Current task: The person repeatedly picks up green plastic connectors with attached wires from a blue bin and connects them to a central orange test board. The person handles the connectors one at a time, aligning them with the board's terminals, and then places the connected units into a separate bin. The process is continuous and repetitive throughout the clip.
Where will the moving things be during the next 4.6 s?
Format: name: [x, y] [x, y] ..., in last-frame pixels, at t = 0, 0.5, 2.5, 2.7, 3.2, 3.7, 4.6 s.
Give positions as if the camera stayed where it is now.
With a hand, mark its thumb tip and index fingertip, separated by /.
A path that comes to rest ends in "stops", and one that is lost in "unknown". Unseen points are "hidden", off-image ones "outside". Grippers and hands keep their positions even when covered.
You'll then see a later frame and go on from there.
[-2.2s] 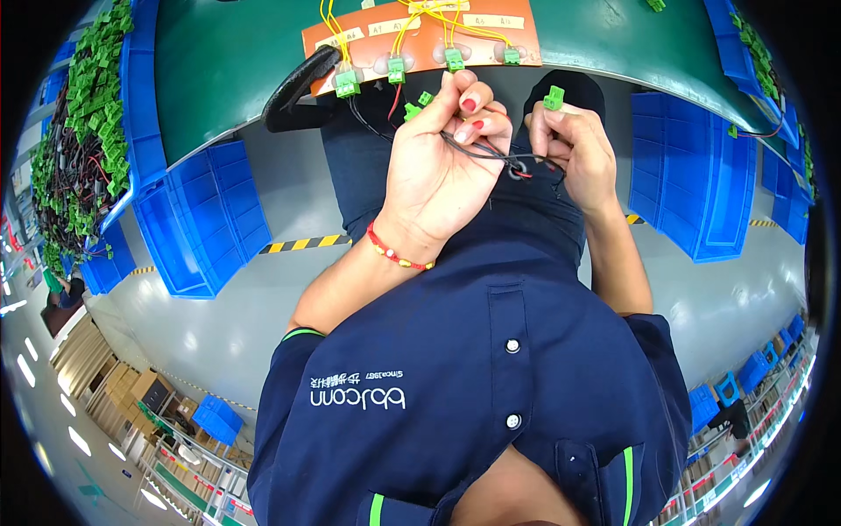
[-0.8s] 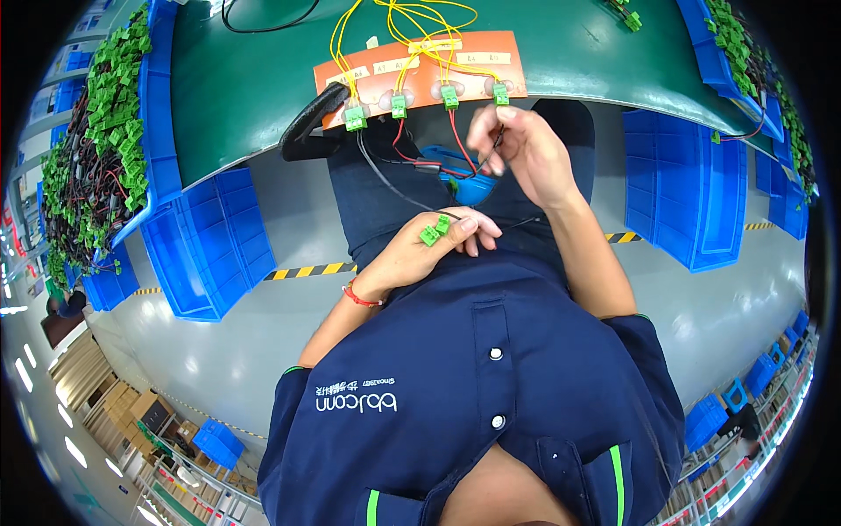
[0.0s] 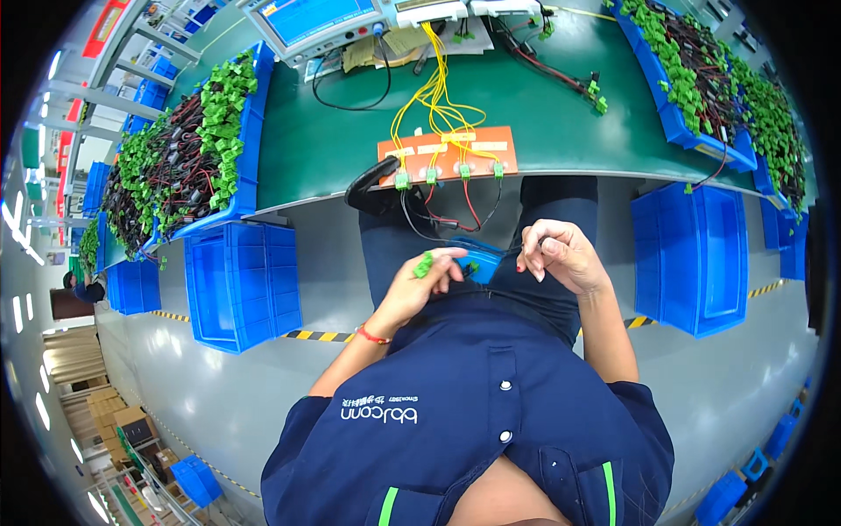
wire harness with green connectors: [426, 267] [394, 219] hidden hidden hidden hidden hidden
wire harness with green connectors: hidden hidden hidden [712, 92] [504, 192] [441, 216] [428, 229]
left hand: [448, 258]/[464, 256] [408, 196]/[433, 193] [205, 69]/[201, 59] [211, 106]/[215, 89] [470, 214]/[480, 192] [436, 215]/[451, 208] [406, 201]/[423, 214]
right hand: [548, 240]/[530, 253] [496, 230]/[487, 206] [718, 105]/[719, 93] [715, 100]/[711, 100] [505, 198]/[503, 182] [448, 220]/[443, 214] [455, 211]/[455, 199]

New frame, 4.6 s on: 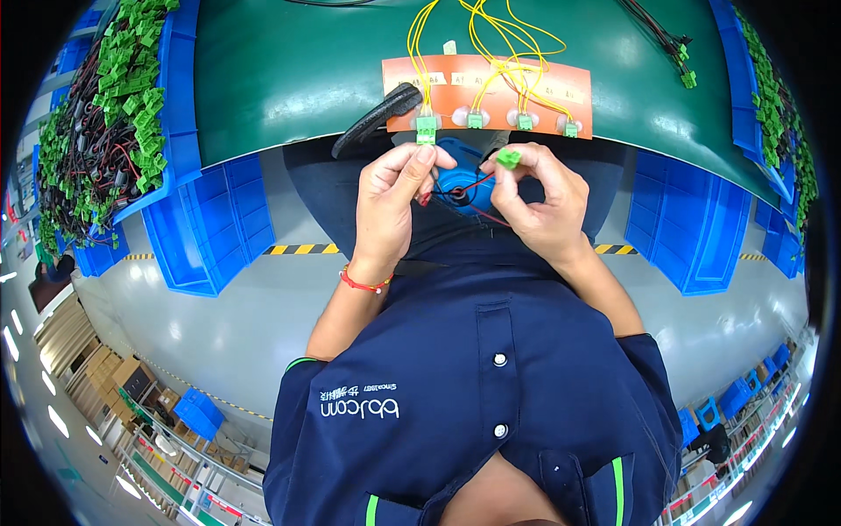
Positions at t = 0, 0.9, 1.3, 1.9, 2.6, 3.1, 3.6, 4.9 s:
wire harness with green connectors: [457, 192] [449, 194] [450, 177] [444, 170] [460, 205] [463, 207] [467, 214] [468, 206]
left hand: [427, 150]/[449, 165] [470, 216]/[467, 183] [473, 180]/[476, 166] [466, 170]/[468, 158] [453, 216]/[460, 187] [458, 221]/[468, 203] [461, 227]/[467, 205] [467, 234]/[477, 196]
right hand: [497, 169]/[500, 155] [482, 142]/[456, 168] [512, 157]/[494, 160] [494, 206]/[495, 198] [525, 161]/[488, 174] [530, 152]/[491, 167] [526, 153]/[484, 172] [519, 170]/[511, 158]

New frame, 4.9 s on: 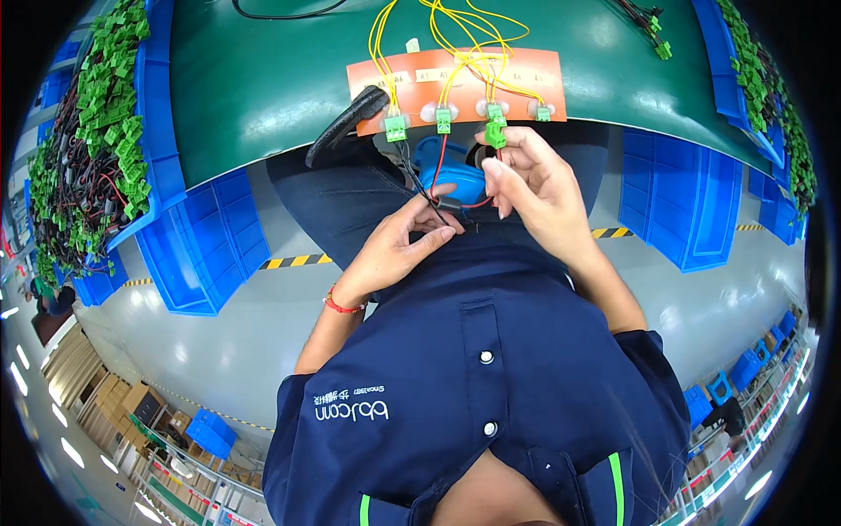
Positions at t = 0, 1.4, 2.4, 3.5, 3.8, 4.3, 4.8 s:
wire harness with green connectors: [448, 203] [464, 189] [453, 179] [400, 226] [403, 232] [427, 200] [396, 199]
wire harness with green connectors: hidden hidden hidden hidden [738, 52] [772, 123] [462, 189]
left hand: [451, 231]/[458, 192] [515, 249]/[532, 252] [372, 168]/[391, 161] [429, 203]/[459, 219] [428, 207]/[457, 208] [464, 164]/[500, 175] [436, 166]/[459, 140]
right hand: [494, 161]/[485, 150] [550, 137]/[525, 135] [585, 170]/[565, 200] unknown

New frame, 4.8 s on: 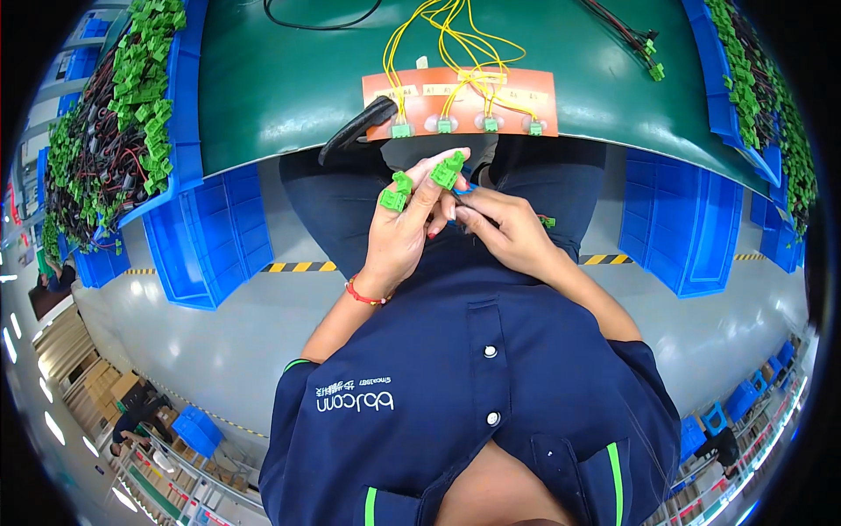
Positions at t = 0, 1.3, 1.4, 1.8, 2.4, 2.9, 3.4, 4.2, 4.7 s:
wire harness with green connectors: [398, 200] [390, 216] [402, 216] [374, 187] [410, 195] [404, 217] [398, 232] [436, 241] [424, 235]
wire harness with green connectors: [460, 197] [446, 190] [438, 188] [431, 201] [434, 192] [442, 222] [447, 209] [452, 200] [455, 194]
left hand: [436, 172]/[459, 151] [410, 174]/[433, 161] [422, 177]/[439, 169] [401, 156]/[423, 174] [439, 192]/[446, 161] [427, 226]/[448, 214] [425, 223]/[434, 229] [472, 243]/[481, 256] [458, 235]/[475, 249]
right hand: [460, 217]/[458, 211] [447, 202]/[438, 201] [433, 202]/[424, 198] [440, 238]/[430, 199] [474, 186]/[448, 198] [512, 172]/[485, 169] [497, 150]/[470, 164] [529, 161]/[511, 154] [531, 148]/[511, 153]

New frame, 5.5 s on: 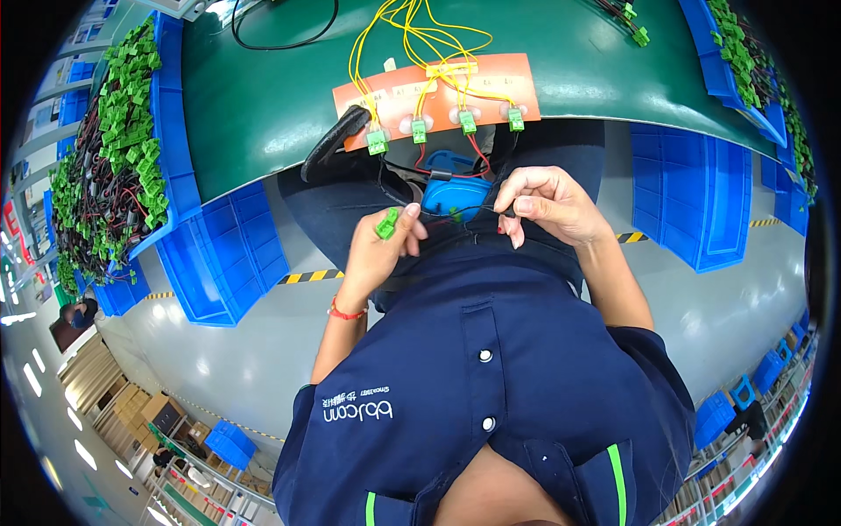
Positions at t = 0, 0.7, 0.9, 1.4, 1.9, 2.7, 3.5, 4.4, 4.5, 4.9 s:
wire harness with green connectors: [390, 224] [429, 175] [431, 180] [437, 182] [442, 189] [363, 189] [386, 190] [460, 224] [448, 226] [437, 230]
wire harness with green connectors: [440, 175] [471, 163] [471, 163] [472, 163] [475, 163] [462, 209] [492, 223] outside outside outside
left hand: [412, 208]/[423, 221] [466, 146]/[477, 151] [467, 150]/[474, 153] [468, 156]/[470, 155] [467, 159]/[469, 153] [386, 153]/[410, 151] [404, 154]/[433, 150] [498, 212]/[513, 206] [486, 211]/[500, 206] [467, 217]/[477, 213]
right hand: [521, 202]/[500, 207] [513, 210]/[500, 216] [509, 207]/[495, 215] [504, 210]/[492, 218] [501, 184]/[495, 169] [507, 169]/[484, 192] [551, 172]/[526, 199] outside outside outside

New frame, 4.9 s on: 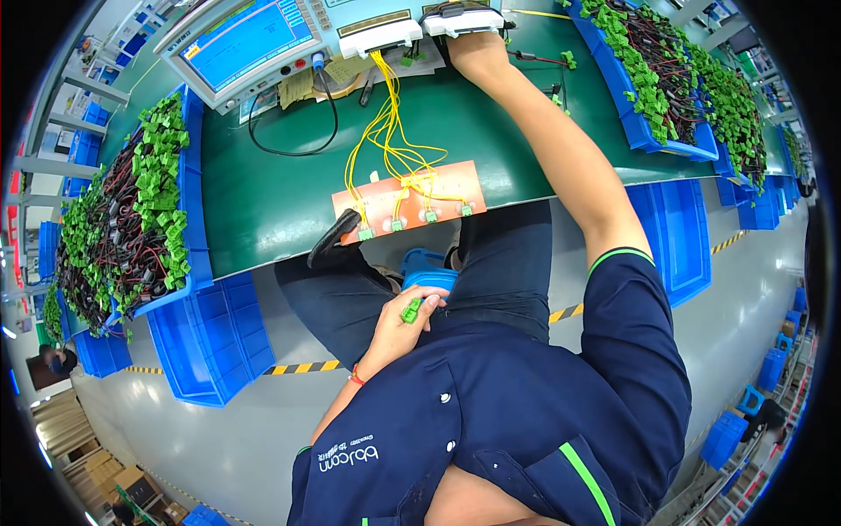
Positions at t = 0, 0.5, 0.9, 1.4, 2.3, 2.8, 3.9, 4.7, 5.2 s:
wire harness with green connectors: [413, 310] [419, 307] [404, 308] [409, 299] [360, 293] [359, 286] [380, 303] [397, 300] [394, 307]
wire harness with green connectors: hidden hidden hidden [668, 98] [409, 281] [387, 267] [397, 275] [402, 277] [414, 287]
left hand: [436, 297]/[444, 294] [442, 295]/[447, 292] [427, 292]/[436, 288] [435, 283]/[443, 280] [377, 266]/[400, 238] [369, 260]/[393, 261] [400, 287]/[401, 280] [423, 291]/[418, 272] [425, 294]/[427, 279]
right hand: [451, 39]/[452, 32] [446, 55]/[443, 49] [562, 45]/[551, 32] [667, 97]/[666, 93] [415, 288]/[421, 314] [386, 282]/[387, 246] [405, 245]/[397, 243] [404, 244]/[399, 241] [455, 251]/[455, 281]

